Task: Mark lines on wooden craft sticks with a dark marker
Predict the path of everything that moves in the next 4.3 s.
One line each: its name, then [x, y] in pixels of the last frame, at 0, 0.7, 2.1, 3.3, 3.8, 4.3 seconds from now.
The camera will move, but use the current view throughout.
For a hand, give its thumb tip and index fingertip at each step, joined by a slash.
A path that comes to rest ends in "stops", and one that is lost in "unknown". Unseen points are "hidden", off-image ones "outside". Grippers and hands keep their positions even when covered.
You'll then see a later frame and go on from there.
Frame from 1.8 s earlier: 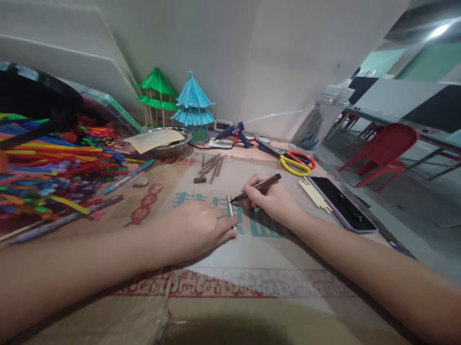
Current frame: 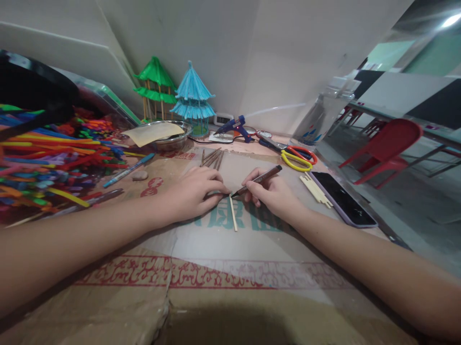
left hand: [222, 196]/[229, 196] [227, 195]/[230, 195] [224, 197]/[230, 196] [225, 197]/[233, 196] [225, 196]/[230, 192] [225, 218]/[233, 216]

